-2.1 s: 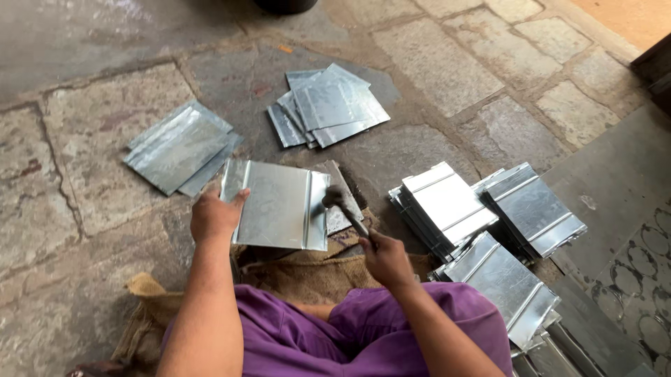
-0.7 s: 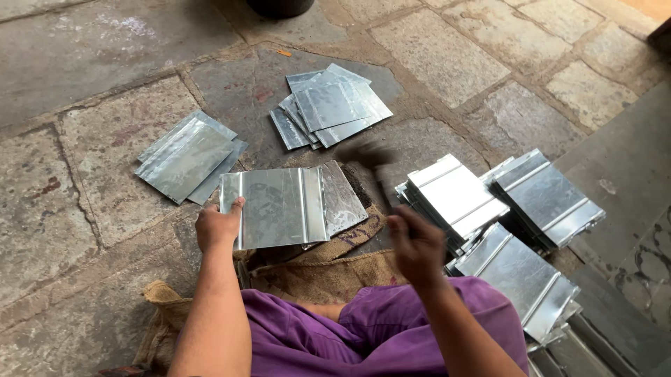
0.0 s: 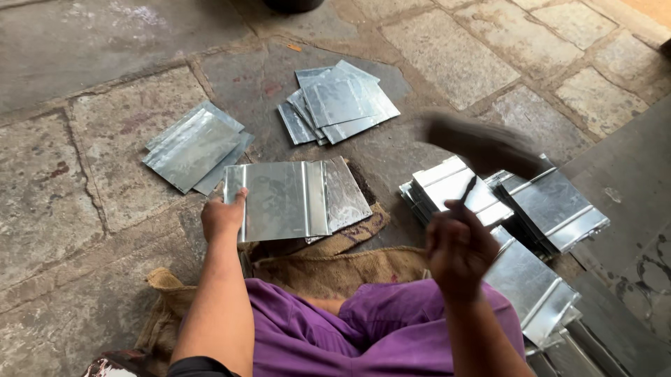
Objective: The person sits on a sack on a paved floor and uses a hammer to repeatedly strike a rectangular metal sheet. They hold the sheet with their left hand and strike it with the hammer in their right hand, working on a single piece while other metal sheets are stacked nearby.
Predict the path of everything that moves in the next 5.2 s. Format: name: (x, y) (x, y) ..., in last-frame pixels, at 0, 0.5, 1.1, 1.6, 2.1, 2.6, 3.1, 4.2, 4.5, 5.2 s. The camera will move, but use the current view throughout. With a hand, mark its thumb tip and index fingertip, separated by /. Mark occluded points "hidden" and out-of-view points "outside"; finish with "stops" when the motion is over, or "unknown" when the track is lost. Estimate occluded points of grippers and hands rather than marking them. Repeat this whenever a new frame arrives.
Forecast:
ribbed metal sheet: (276, 201) (275, 202) (278, 201) (272, 197) (271, 196) (281, 205) (282, 206) (304, 180) (295, 200) (274, 201)
hammer: (475, 173) (387, 186) (364, 216) (453, 216) (366, 215) (479, 177) (374, 178) (372, 185) (378, 185) (479, 187)
left hand: (246, 191)/(231, 206) (246, 191)/(231, 210) (248, 191)/(231, 209) (240, 188)/(219, 190) (238, 190)/(221, 199) (250, 192)/(231, 195) (253, 193)/(230, 195) (249, 196)/(249, 183) (249, 207)/(234, 209) (242, 194)/(222, 200)
right hand: (451, 228)/(438, 216) (398, 234)/(392, 234) (378, 249)/(377, 246) (425, 249)/(412, 237) (377, 246)/(371, 243) (437, 217)/(423, 213) (383, 212)/(378, 217) (381, 209)/(380, 221) (384, 208)/(380, 223) (441, 233)/(437, 215)

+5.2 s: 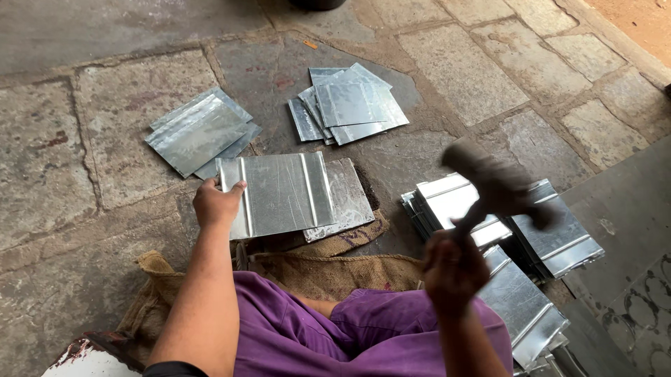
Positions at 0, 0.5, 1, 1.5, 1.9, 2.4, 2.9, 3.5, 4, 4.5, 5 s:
hammer: (484, 205) (407, 196) (376, 217) (352, 228) (433, 215) (436, 199) (424, 196) (429, 215) (451, 208) (432, 201) (406, 190)
right hand: (441, 246)/(439, 228) (401, 242)/(397, 230) (380, 247)/(377, 243) (373, 252)/(373, 247) (406, 245)/(399, 234) (411, 236)/(405, 224) (404, 243)/(401, 227) (406, 240)/(401, 229) (404, 235)/(404, 219) (405, 235)/(403, 223) (395, 235)/(394, 225)

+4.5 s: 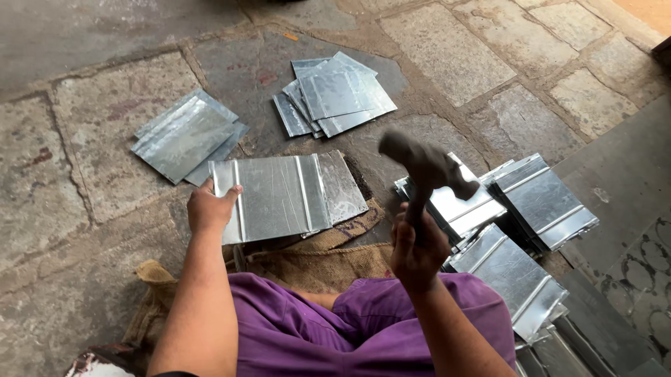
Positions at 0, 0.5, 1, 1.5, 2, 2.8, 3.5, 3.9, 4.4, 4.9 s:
hammer: (421, 188) (395, 179) (407, 174) (397, 167) (398, 170) (348, 186) (393, 164) (368, 167) stops
right hand: (397, 225)/(394, 213) (386, 226)/(386, 215) (393, 220)/(391, 212) (389, 216)/(385, 208) (388, 220)/(386, 215) (360, 217)/(360, 215) (386, 216)/(383, 206) (374, 207)/(370, 209) stops

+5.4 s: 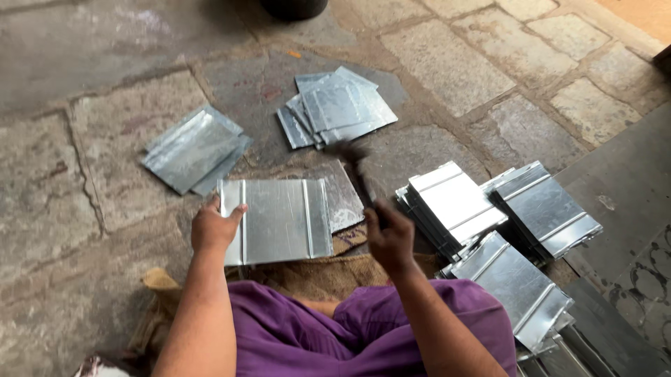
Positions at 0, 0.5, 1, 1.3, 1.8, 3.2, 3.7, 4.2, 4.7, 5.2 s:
ribbed metal sheet: (276, 221) (275, 221) (274, 222) (273, 227) (274, 224) (281, 211) (276, 209) (274, 202) stops
hammer: (358, 173) (358, 171) (355, 166) (338, 188) (347, 179) (383, 190) (528, 238) (366, 190) (339, 222) (332, 230)
right hand: (368, 212)/(367, 211) (368, 214)/(368, 211) (362, 211)/(361, 208) (354, 218)/(356, 216) (354, 211)/(357, 210) (376, 234)/(373, 226) (443, 248)/(445, 233) (372, 233)/(371, 216) (350, 247)/(351, 238) (353, 242)/(352, 234)

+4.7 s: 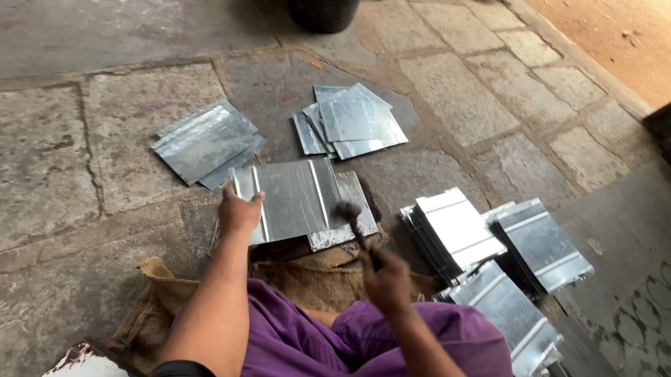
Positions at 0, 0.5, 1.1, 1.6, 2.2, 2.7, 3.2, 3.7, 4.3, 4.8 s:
hammer: (355, 226) (349, 233) (359, 225) (349, 233) (345, 229) (347, 224) (415, 243) (480, 265) (428, 247) (494, 245)
right hand: (363, 253)/(365, 244) (367, 248)/(367, 239) (362, 251)/(362, 247) (364, 251)/(364, 239) (353, 252)/(356, 245) (368, 251)/(369, 241) (383, 255)/(386, 244) (407, 254)/(410, 240) (396, 260)/(400, 243) (407, 254)/(409, 238)

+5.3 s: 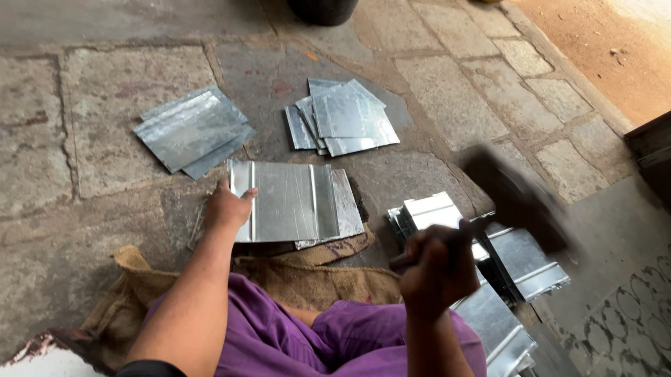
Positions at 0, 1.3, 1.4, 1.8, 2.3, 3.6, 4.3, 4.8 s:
ribbed metal sheet: (282, 201) (285, 204) (285, 207) (287, 208) (288, 210) stops
hammer: (493, 218) (383, 224) (335, 222) (478, 262) (524, 254) (377, 213) (350, 202) (349, 217)
left hand: (256, 190)/(223, 182) (260, 193)/(225, 182) (259, 194)/(226, 181) (261, 195)/(228, 184) (262, 196)/(228, 182) (264, 197)/(234, 185) stops
right hand: (429, 245)/(426, 230) (369, 251)/(371, 240) (341, 246)/(342, 238) (403, 248)/(404, 238) (421, 245)/(434, 227) (369, 238)/(365, 226) (355, 230)/(354, 227) (361, 233)/(362, 222)

